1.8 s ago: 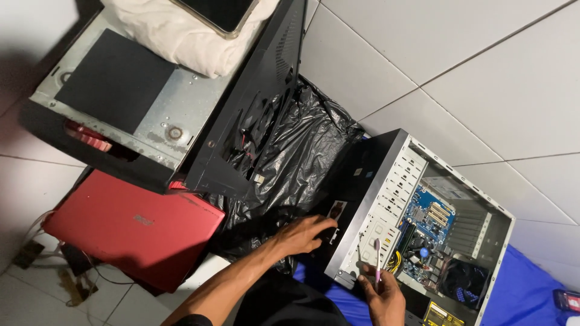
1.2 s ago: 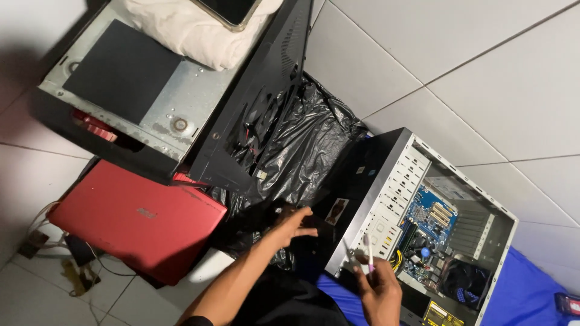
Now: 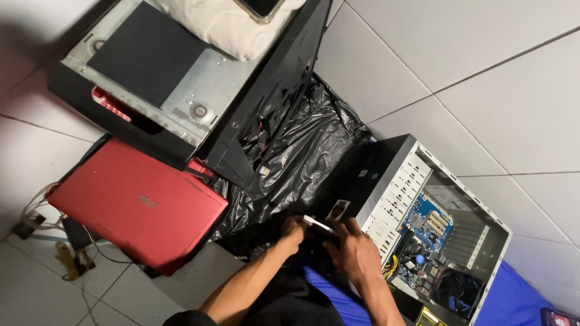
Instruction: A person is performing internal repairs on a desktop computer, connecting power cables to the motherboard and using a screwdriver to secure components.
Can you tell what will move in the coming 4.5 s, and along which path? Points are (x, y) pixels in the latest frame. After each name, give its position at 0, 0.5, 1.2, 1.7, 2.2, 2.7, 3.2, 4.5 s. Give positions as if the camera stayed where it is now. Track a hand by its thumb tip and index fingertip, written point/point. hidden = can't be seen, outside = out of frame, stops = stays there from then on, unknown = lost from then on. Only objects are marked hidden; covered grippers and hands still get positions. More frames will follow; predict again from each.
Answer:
white and pink toothbrush: (325, 227) (324, 214) (319, 221) (348, 209) (355, 222) (361, 221) (361, 220) (337, 218)
left hand: (308, 221)/(308, 222) (317, 225)/(316, 219) (318, 230)/(320, 218) (315, 234)/(323, 222) (320, 239)/(335, 223) (339, 235)/(339, 227) (338, 234)/(337, 229) (306, 217)/(307, 217)
right hand: (333, 241)/(332, 219) (331, 231)/(332, 218) (332, 232)/(336, 224) (347, 222)/(353, 218) (356, 237)/(356, 230) (359, 236)/(361, 228) (357, 232)/(360, 227) (332, 236)/(344, 221)

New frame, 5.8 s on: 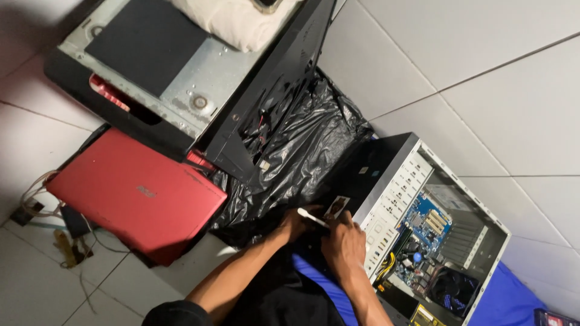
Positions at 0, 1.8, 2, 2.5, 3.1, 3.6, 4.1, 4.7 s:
white and pink toothbrush: (320, 222) (324, 211) (322, 212) (332, 209) (367, 236) stops
left hand: (303, 228)/(315, 207) (296, 215)/(294, 222) (310, 236)/(326, 214) (310, 223)/(319, 222) (316, 222)/(321, 215) (311, 229)/(328, 216) (316, 228)/(329, 220) (313, 230)/(321, 218)
right hand: (330, 234)/(329, 220) (336, 218)/(338, 213) (335, 219)/(338, 215) (337, 221)/(340, 215) (365, 246)/(369, 236) (366, 252)/(370, 237) (365, 249)/(369, 238) (363, 251)/(366, 242)

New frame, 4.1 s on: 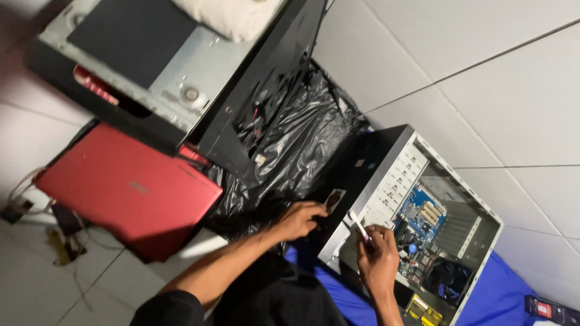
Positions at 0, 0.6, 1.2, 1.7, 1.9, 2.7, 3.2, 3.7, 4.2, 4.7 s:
white and pink toothbrush: (362, 232) (361, 235) (368, 247) (310, 213) (310, 211) (333, 269) (342, 264) (328, 257) (321, 259) (320, 256)
left hand: (312, 226)/(325, 216) (309, 227)/(317, 215) (312, 222)/(311, 213) (309, 222)/(311, 215) (311, 221)/(314, 214) (324, 228)/(329, 215) (326, 227)/(327, 220) (328, 228)/(331, 222) (316, 234)/(331, 220) (321, 235)/(332, 221)
right hand: (361, 245)/(365, 233) (359, 247)/(362, 238) (361, 256)/(365, 245) (328, 219)/(329, 216) (324, 214)/(332, 208) (342, 277)/(336, 253) (351, 275)/(347, 251) (338, 259)/(339, 240) (331, 259)/(334, 240) (330, 256)/(333, 238)

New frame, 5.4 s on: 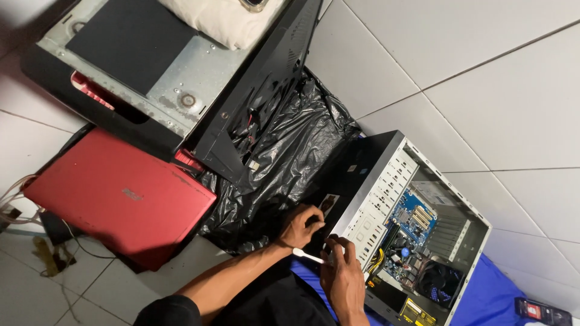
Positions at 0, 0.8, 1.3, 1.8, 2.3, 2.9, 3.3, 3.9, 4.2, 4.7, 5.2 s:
white and pink toothbrush: (315, 259) (315, 259) (330, 265) (383, 269) (380, 267) (379, 266) (381, 270) (382, 269) (397, 276) outside outside
left hand: (323, 224)/(321, 220) (311, 234)/(323, 221) (306, 231)/(315, 213) (309, 231)/(312, 219) (304, 231)/(309, 223) (297, 235)/(315, 212) (310, 239)/(317, 229) (311, 231)/(316, 207) (328, 225)/(324, 206) (323, 240)/(316, 218) (308, 244)/(296, 212)
right hand: (328, 261)/(328, 239) (324, 259)/(328, 232) (338, 276)/(338, 244) (373, 281)/(369, 274) (368, 282)/(366, 271) (367, 281)/(367, 269) (369, 285)/(367, 272) (369, 284)/(367, 271) (382, 289)/(382, 276) outside outside

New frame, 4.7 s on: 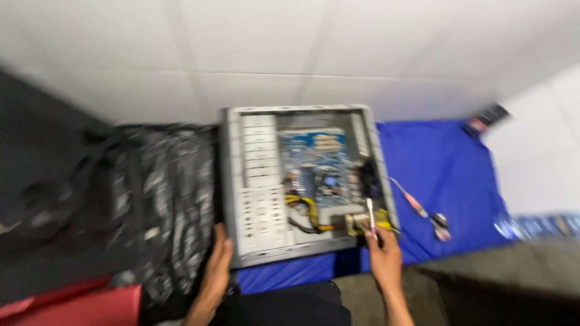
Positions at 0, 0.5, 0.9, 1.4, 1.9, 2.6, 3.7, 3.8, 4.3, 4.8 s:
white and pink toothbrush: (372, 222) (395, 241) (385, 232) stops
small metal screw: hidden hidden hidden hidden hidden (426, 207) (448, 212) (452, 211) (421, 212) (404, 212)
left hand: (228, 245)/(221, 230) (232, 253)/(204, 239) (245, 257)/(216, 251) (344, 229)/(325, 210) (383, 213)/(365, 190) (444, 212)/(444, 206) (454, 215)/(450, 211) (452, 215)/(449, 212) (423, 215)/(418, 210) (406, 217)/(401, 210)
right hand: (370, 236)/(371, 228) (395, 250)/(398, 247) (388, 237)/(388, 230) (433, 225)/(432, 213) (430, 225)/(429, 220) (432, 211)/(428, 204) (446, 212)/(442, 210) (444, 213)/(440, 210) (412, 225)/(410, 219) (410, 221)/(409, 222)

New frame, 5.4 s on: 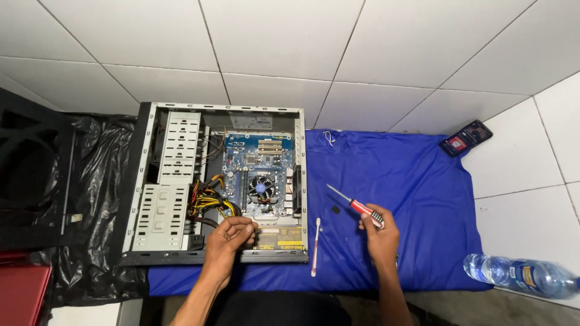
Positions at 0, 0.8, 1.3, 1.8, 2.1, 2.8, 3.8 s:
red-handled screwdriver: (359, 207) (270, 234) (237, 242) (222, 242) (219, 240) (185, 246) (148, 249)
small metal screw: (253, 226) (208, 229) (173, 230) (157, 229) (144, 226) hidden hidden
left hand: (253, 231)/(253, 223) (200, 235)/(203, 224) (170, 237)/(174, 227) (154, 235)/(158, 227) (145, 240)/(147, 225) (156, 244)/(166, 240) (164, 250)/(161, 249)
right hand: (364, 217)/(366, 207) (278, 248)/(280, 233) (238, 256)/(242, 243) (220, 251)/(226, 242) (217, 245)/(221, 239) (179, 246)/(181, 239) (136, 248)/(144, 240)

